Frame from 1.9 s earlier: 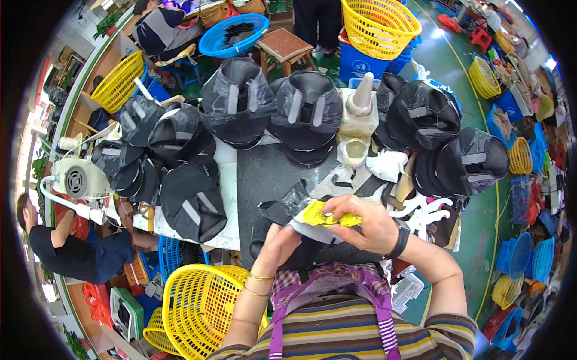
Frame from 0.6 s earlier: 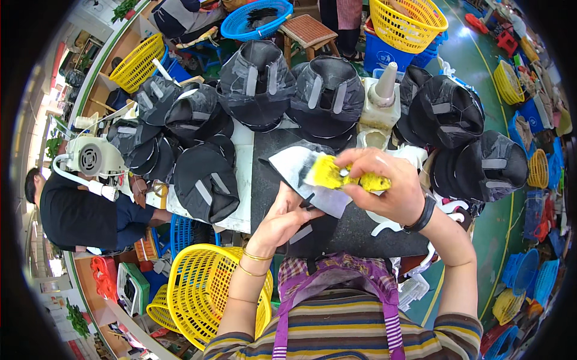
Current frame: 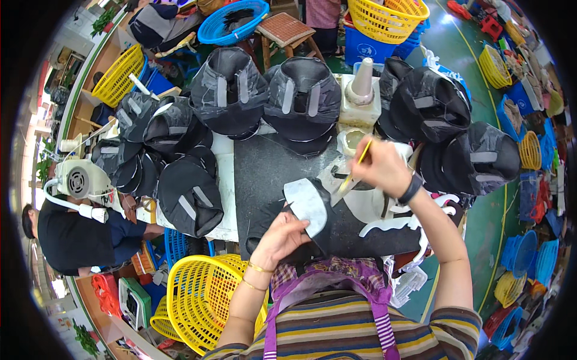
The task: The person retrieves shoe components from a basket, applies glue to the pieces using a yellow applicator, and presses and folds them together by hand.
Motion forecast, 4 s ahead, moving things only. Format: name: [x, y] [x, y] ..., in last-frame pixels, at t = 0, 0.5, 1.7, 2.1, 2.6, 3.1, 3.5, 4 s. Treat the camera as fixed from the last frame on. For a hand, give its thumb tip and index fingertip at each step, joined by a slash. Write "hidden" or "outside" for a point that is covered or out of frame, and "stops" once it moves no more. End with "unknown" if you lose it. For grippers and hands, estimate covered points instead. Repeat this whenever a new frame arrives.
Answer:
yellow glue brush: [355, 166] [352, 156] [298, 249] [279, 191] [315, 184] [352, 219] [309, 237] [301, 222]
black shoe upper with grey strips: [307, 209] [298, 195] [289, 231] [260, 232] [128, 121] [141, 110] [127, 117] [127, 117]
black shoe upper with grey strips: [267, 229] [267, 229] [267, 229] [267, 229] [267, 229] [267, 229] [267, 232] [254, 190]
left hand: [306, 220]/[309, 204] [287, 224]/[293, 194] [250, 221]/[275, 219] [231, 221]/[256, 213] [109, 151]/[113, 139] [126, 129]/[130, 127] [255, 247]/[246, 232] [245, 225]/[276, 216]
right hand: [351, 166]/[361, 159] [358, 140]/[361, 144] [312, 246]/[299, 242] [293, 191]/[270, 181] [321, 180]/[319, 172] [341, 214]/[341, 203] [305, 240]/[303, 234] [289, 228]/[282, 218]

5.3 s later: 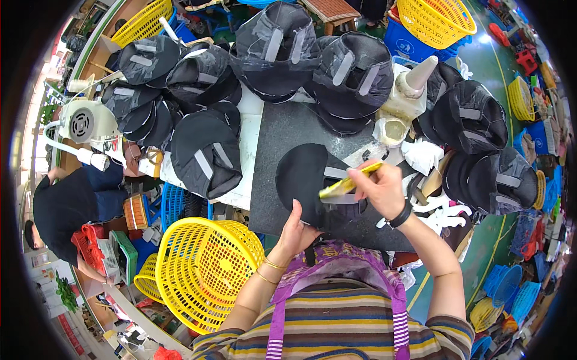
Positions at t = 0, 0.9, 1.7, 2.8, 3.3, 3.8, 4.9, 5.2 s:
yellow glue brush: [350, 182] [359, 210] [356, 157] [392, 160] [364, 158] [346, 179] [341, 186] [353, 194]
black shoe upper with grey strips: [317, 184] [299, 181] [310, 175] [327, 184] [323, 180] [322, 194] [338, 196] [328, 206]
left hand: [294, 198]/[327, 194] [308, 198]/[322, 187] [330, 211]/[330, 192] [326, 210]/[323, 171] [316, 214]/[322, 163] [308, 197]/[320, 178] [297, 179]/[328, 179] [283, 194]/[311, 196]
right hand: [350, 175]/[355, 178] [363, 216]/[369, 209] [363, 156]/[363, 151] [409, 130]/[405, 144] [364, 153]/[377, 153] [348, 177]/[356, 179] [350, 190]/[349, 181] [371, 194]/[364, 185]

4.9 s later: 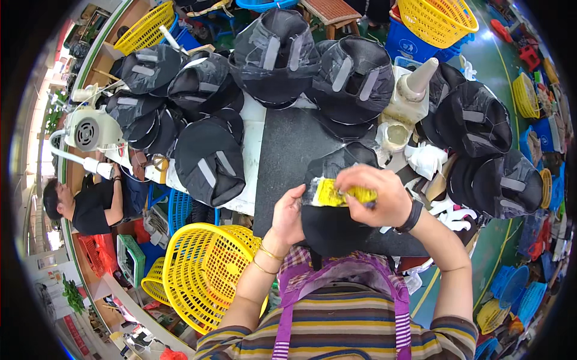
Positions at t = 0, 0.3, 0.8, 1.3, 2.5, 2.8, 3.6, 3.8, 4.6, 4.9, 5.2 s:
yellow glue brush: [341, 193] [352, 202] [306, 177] [331, 183] [333, 197] [377, 190] [403, 132] [413, 139] [363, 198] [391, 194] [399, 218]
black shoe upper with grey strips: [339, 202] [327, 214] [286, 206] [126, 77] stops
black shoe upper with grey strips: [210, 164] [210, 164] [210, 164] [210, 164] [286, 183] [290, 190] [307, 186] [309, 186] [304, 178] [302, 190] [322, 181]
stack of black shoe uppers: [215, 142] [215, 142] [215, 142] [215, 142] [276, 171] [282, 182] [275, 170] stops
left hand: [299, 185]/[329, 185] [284, 201]/[312, 202] [260, 190]/[282, 192] [125, 90]/[130, 87] [248, 202]/[239, 189] [285, 223]/[280, 207] [306, 205]/[300, 187] [302, 200]/[315, 188] [284, 209]/[317, 195] [302, 222]/[323, 191] [273, 174]/[309, 157]
right hand: [350, 198]/[348, 189] [371, 202]/[362, 193] [328, 182]/[315, 170] [325, 173]/[327, 168] [324, 208]/[324, 198] [348, 175]/[351, 170] [400, 126]/[408, 129] [412, 126]/[416, 137] [374, 207]/[378, 198] [393, 199]/[401, 192] [398, 223]/[411, 216]

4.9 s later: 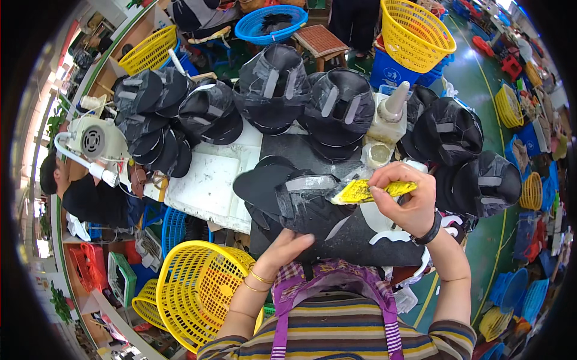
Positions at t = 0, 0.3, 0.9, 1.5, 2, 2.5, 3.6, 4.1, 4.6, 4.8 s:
yellow glue brush: [371, 191] [379, 208] [393, 149] [431, 186] [403, 208] [375, 153] [360, 238] [326, 175] [331, 230] [323, 232]
black shoe upper with grey strips: [298, 198] [314, 191] [313, 183] [345, 173] [365, 192] [351, 208] [341, 215] [288, 200] [208, 162] [208, 162]
black shoe upper with grey strips: hidden hidden hidden hidden [282, 201] [282, 201] [282, 201] [289, 202] [297, 203] [297, 198]
left hand: [298, 225]/[315, 200] [274, 182]/[303, 170] [304, 196]/[307, 167] [349, 199]/[353, 160] [360, 216]/[372, 196] [321, 202]/[346, 204] [300, 196]/[337, 194] [231, 187]/[259, 177] [190, 193]/[189, 188] [253, 219]/[252, 207]
right hand: [373, 196]/[379, 189] [379, 214]/[389, 205] [391, 149]/[396, 152] [442, 182]/[442, 180] [402, 209]/[411, 204] [367, 158]/[380, 155] [369, 237]/[365, 231] [342, 181]/[329, 175] [321, 241]/[330, 227] [317, 232]/[322, 225]

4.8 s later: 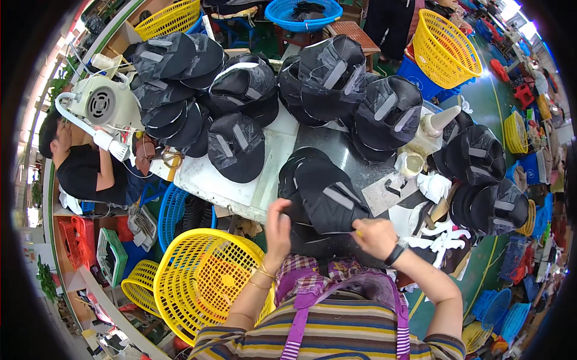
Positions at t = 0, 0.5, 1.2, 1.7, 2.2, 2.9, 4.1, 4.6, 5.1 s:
yellow glue brush: [359, 234] [382, 222] [424, 213] [402, 171] [408, 187] [416, 206] [427, 167] [475, 192] [450, 221]
black shoe upper with grey strips: [332, 196] [343, 185] [337, 178] [335, 197] [351, 198] [329, 183] [361, 186] [405, 214] [408, 232]
left hand: [288, 215]/[288, 202] [324, 214]/[333, 204] [335, 201]/[338, 176] [324, 214]/[337, 201] [368, 247]/[371, 230] [351, 247]/[352, 228] [356, 212]/[361, 178] [400, 244]/[408, 194] [402, 212]/[420, 214]
right hand: [352, 233]/[358, 228] [386, 217]/[382, 210] [420, 200]/[415, 188] [397, 172]/[406, 170] [412, 181]/[410, 185] [431, 203]/[433, 197] [438, 153]/[435, 165] [479, 185]/[478, 189] [453, 221]/[455, 222]

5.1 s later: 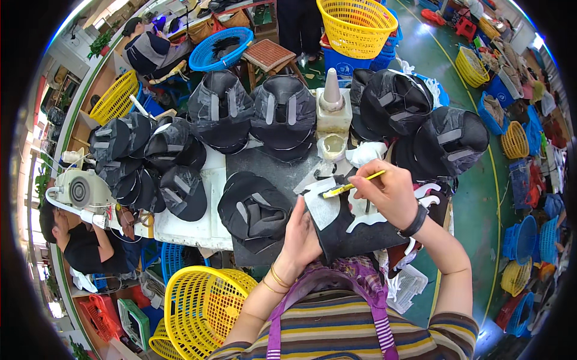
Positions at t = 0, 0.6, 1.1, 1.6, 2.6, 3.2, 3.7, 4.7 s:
yellow glue brush: [352, 184] [325, 146] [326, 152] [322, 206] [302, 192] [295, 200] [290, 217] [359, 173]
black shoe upper with grey strips: [326, 214] [311, 211] [306, 203] [298, 218] [176, 187] [171, 191] stops
black shoe upper with grey strips: [256, 211] [256, 211] [256, 211] [256, 211] [256, 211] [254, 208] [258, 204] [302, 184]
left hand: [304, 197]/[333, 191] [293, 217]/[308, 211] [290, 219]/[295, 193] [260, 207]/[279, 198] [161, 204]/[161, 199] [206, 230]/[208, 224] [247, 231]/[238, 219] [244, 168]/[238, 158]
right hand: [354, 184]/[361, 184] [318, 149]/[330, 146] [332, 130]/[339, 142] [333, 207]/[328, 202] [303, 185]/[304, 183] [283, 208]/[282, 205] [290, 219]/[284, 211] [347, 159]/[345, 160]

